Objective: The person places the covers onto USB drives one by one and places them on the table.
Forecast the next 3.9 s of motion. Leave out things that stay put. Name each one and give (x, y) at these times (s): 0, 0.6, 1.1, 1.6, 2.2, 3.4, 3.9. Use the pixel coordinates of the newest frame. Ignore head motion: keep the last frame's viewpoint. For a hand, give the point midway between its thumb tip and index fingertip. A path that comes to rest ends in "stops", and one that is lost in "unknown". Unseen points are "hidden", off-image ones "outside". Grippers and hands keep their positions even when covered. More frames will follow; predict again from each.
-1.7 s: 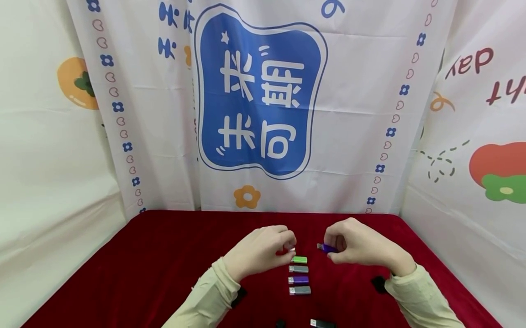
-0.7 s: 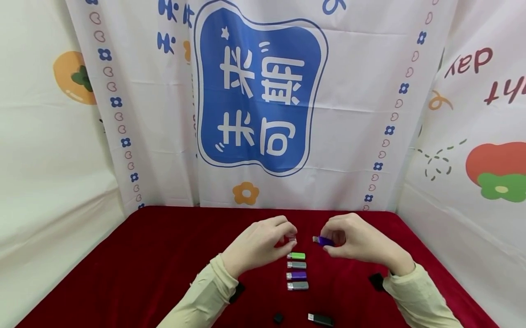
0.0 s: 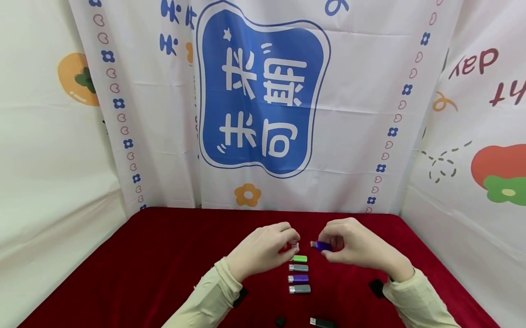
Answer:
purple USB drive: (321, 245) (317, 247) (314, 249) (314, 249) (313, 251) (304, 284) (299, 300)
clear USB cap: (295, 245) (297, 247) (299, 248) (300, 249) (302, 250) (295, 285) (290, 301)
left hand: (290, 246) (292, 247) (293, 247) (294, 249) (294, 252) (279, 262) (277, 262)
right hand: (314, 249) (309, 252) (306, 253) (306, 253) (305, 255) (298, 286) (294, 300)

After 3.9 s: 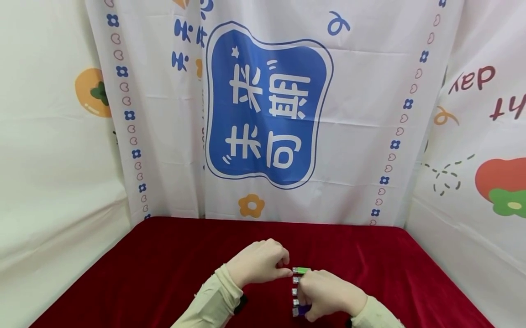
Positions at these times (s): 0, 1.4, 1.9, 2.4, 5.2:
right hand: (298, 311) (319, 320) unknown

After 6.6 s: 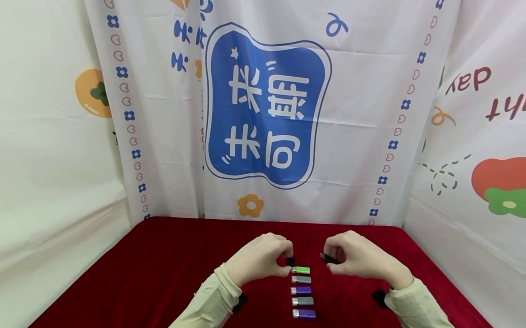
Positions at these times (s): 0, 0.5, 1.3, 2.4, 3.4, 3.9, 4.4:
black USB drive: (330, 260) (323, 261) (313, 265) stops
right hand: (321, 263) (313, 264) (302, 269) stops

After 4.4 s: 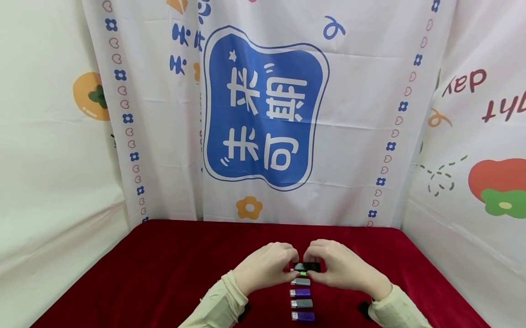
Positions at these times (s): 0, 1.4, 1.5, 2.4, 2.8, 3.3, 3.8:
black USB drive: (311, 267) (310, 267) (310, 267) (309, 272) (305, 286) (300, 319) (299, 327)
black USB cap: (298, 267) (299, 267) (299, 267) (298, 272) (294, 288) (291, 323) outside
left hand: (288, 269) (289, 270) (289, 270) (287, 276) (271, 287) (267, 280) (269, 283)
right hand: (299, 269) (298, 270) (298, 269) (297, 275) (295, 290) (290, 321) outside

